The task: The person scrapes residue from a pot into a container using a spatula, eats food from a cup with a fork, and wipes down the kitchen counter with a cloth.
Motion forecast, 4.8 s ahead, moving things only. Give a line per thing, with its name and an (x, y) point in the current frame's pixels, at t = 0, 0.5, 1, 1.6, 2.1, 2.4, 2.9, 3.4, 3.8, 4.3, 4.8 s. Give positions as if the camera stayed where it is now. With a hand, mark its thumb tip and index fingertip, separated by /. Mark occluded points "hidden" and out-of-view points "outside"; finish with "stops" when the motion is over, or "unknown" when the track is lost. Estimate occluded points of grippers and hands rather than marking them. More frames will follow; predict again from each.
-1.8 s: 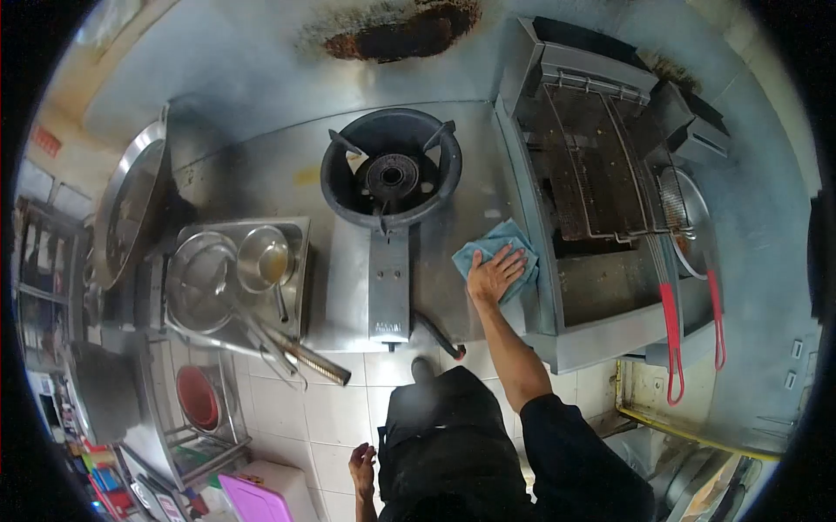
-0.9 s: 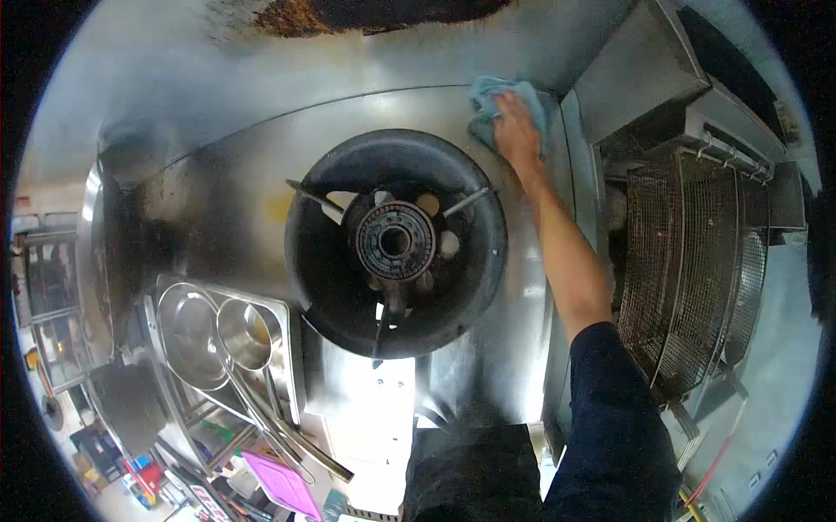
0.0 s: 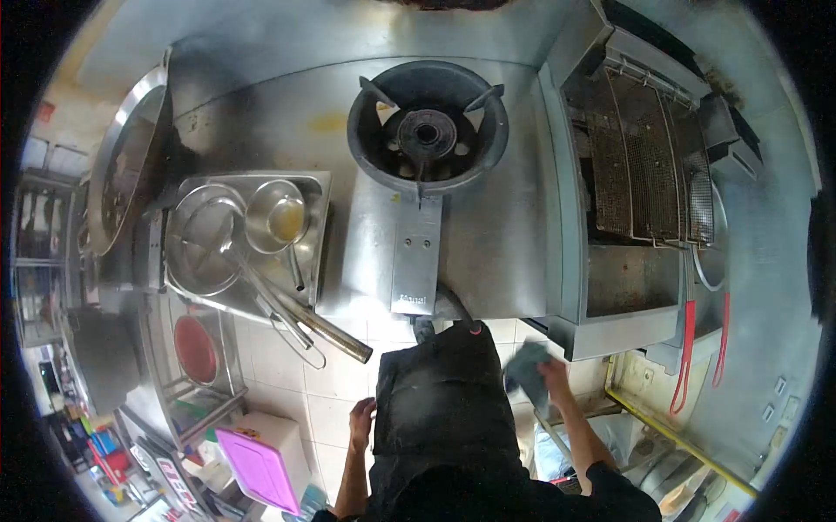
blue cleaning cloth: (528, 372) (488, 174) (520, 181) (563, 196) (428, 277) (429, 260) (408, 270) (416, 131) (445, 72) (345, 108) (376, 96)
black gas burner with steel base: (426, 136) (426, 134) (455, 137) (499, 136) (490, 128) stops
left hand: (374, 401)/(375, 397) (417, 317)/(404, 309) (455, 319)/(430, 316) (474, 320)/(451, 308) (282, 346)/(293, 339) (253, 327)/(263, 325) (248, 307)/(250, 306) (250, 317)/(251, 319) (252, 319)/(252, 319) (247, 314)/(244, 312) (246, 320)/(238, 314)
right hand: (536, 360)/(535, 348) (503, 146)/(498, 148) (535, 153)/(529, 152) (581, 189)/(576, 192) (414, 304)/(424, 279) (402, 274)/(423, 250) (397, 306)/(397, 271) (394, 121)/(424, 111) (424, 57)/(451, 60) (332, 124)/(334, 105) (365, 104)/(374, 92)

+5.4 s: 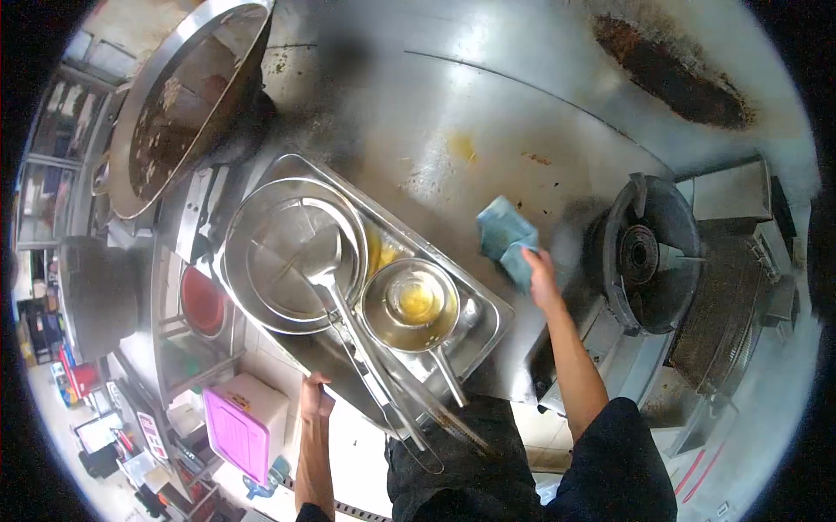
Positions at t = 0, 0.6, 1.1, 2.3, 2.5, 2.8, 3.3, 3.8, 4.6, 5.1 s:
blue cleaning cloth: (507, 239) (526, 237) (538, 197) hidden hidden hidden hidden hidden hidden hidden
steel tray with strainer, saucepan and utensils: (362, 290) (356, 293) (332, 338) outside outside outside outside outside outside outside
left hand: (323, 380)/(320, 377) (338, 385)/(336, 386) (325, 425)/(321, 424) outside outside outside outside outside outside outside
right hand: (518, 254)/(513, 248) (548, 241)/(542, 238) (531, 208)/(541, 189) unknown

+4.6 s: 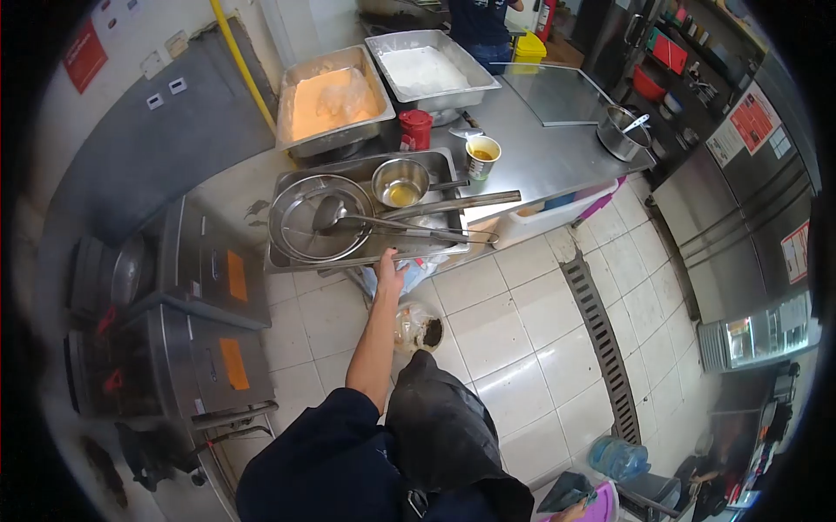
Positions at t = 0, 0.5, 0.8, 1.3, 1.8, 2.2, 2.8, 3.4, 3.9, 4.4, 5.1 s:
blue cleaning cloth: hidden hidden hidden hidden (621, 315) (616, 295) (608, 280) (578, 205) (573, 206) (558, 241) (506, 275)
red lidded container: (415, 130) (415, 130) (415, 130) (422, 131) (427, 126) stops
left hand: (394, 251)/(392, 250) (397, 254)/(384, 260) (419, 183)/(394, 165) (441, 127)/(416, 106) (445, 116)/(419, 102) (443, 116)/(417, 102) (447, 115)/(414, 102) (392, 236)/(379, 244) (407, 244)/(408, 247) (409, 271)/(414, 280) (399, 381)/(407, 388)

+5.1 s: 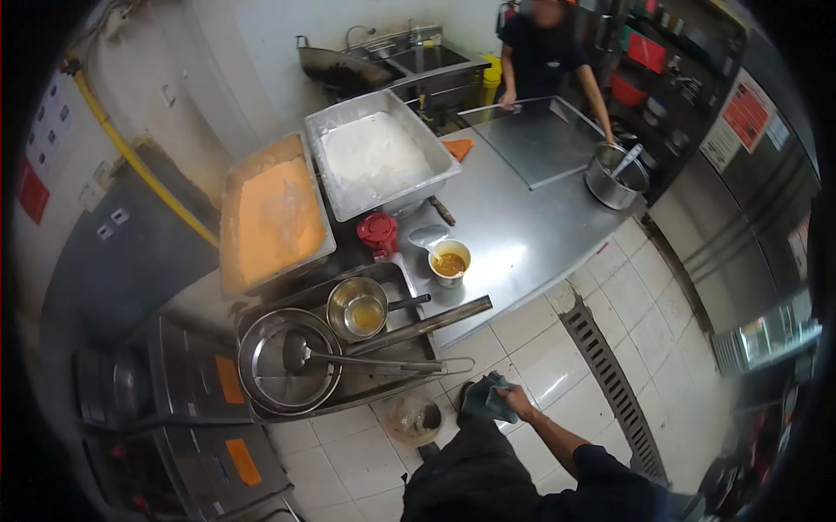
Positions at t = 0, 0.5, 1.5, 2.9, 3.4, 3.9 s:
blue cleaning cloth: (489, 399) (599, 264) (602, 232) (378, 479) outside outside
steel pot with white spatula: (615, 176) (615, 176) (595, 183) (497, 388) hidden hidden
left hand: (393, 498)/(402, 499) (402, 467)/(410, 471) (443, 443)/(449, 446) outside outside outside
right hand: (500, 388)/(496, 387) (624, 249)/(616, 252) (616, 207)/(620, 219) (376, 464)/(355, 472) outside outside

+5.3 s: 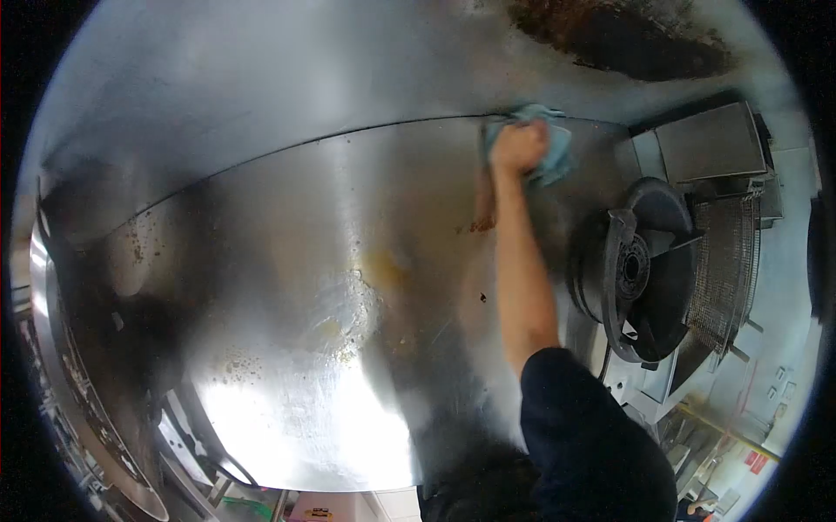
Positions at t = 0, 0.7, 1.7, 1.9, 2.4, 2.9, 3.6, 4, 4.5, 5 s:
blue cleaning cloth: (529, 144) (337, 284) (431, 415) (389, 245) (389, 501) (392, 476) (221, 206) (266, 371) (233, 219) (210, 351)
left hand: (393, 519)/(395, 511) outside outside outside outside outside outside outside/(363, 514) outside outside
right hand: (521, 125)/(532, 122) (333, 302)/(303, 286) (443, 418)/(431, 394) (397, 260)/(395, 230) (399, 505)/(391, 501) (411, 490)/(394, 465) (206, 232)/(207, 216) (291, 369)/(288, 366) (229, 234)/(228, 204) (217, 375)/(207, 370)

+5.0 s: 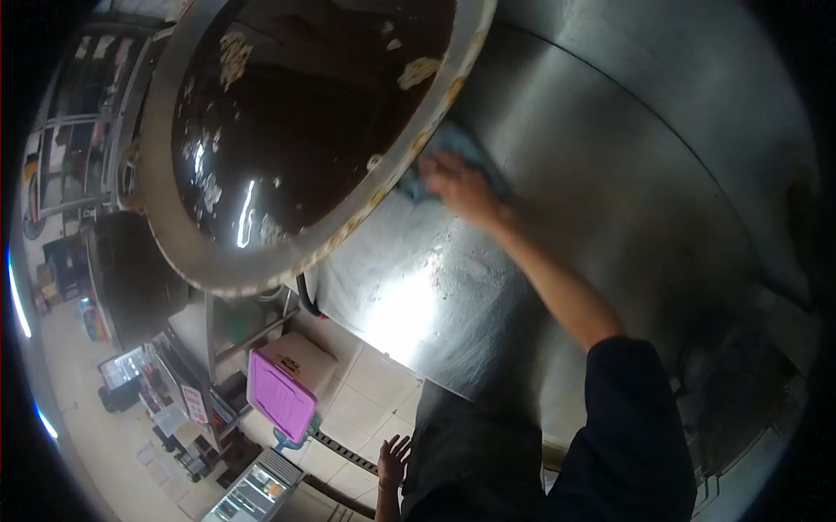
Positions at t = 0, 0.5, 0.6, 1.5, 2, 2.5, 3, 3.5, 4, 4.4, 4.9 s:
blue cleaning cloth: (451, 163) (357, 384) (382, 345) (446, 391) (569, 183) (387, 415) (541, 130) (371, 335) (478, 224) (510, 125) (511, 310)
left hand: (385, 443)/(399, 437) (407, 490)/(421, 483) (412, 487)/(426, 481) (325, 462)/(329, 451) (351, 461)/(357, 453) (284, 440)/(290, 424) (334, 456)/(345, 445) (308, 438)/(319, 422) (273, 394)/(288, 381) (257, 389)/(273, 377) (263, 369)/(283, 361)
right hand: (434, 187)/(427, 175) (365, 369)/(368, 369) (403, 338)/(404, 333) (470, 391)/(468, 388) (544, 198)/(557, 170) (404, 410)/(408, 408) (513, 150)/(530, 129) (367, 359)/(361, 352) (447, 255)/(453, 224) (438, 127)/(444, 105) (500, 327)/(495, 299)

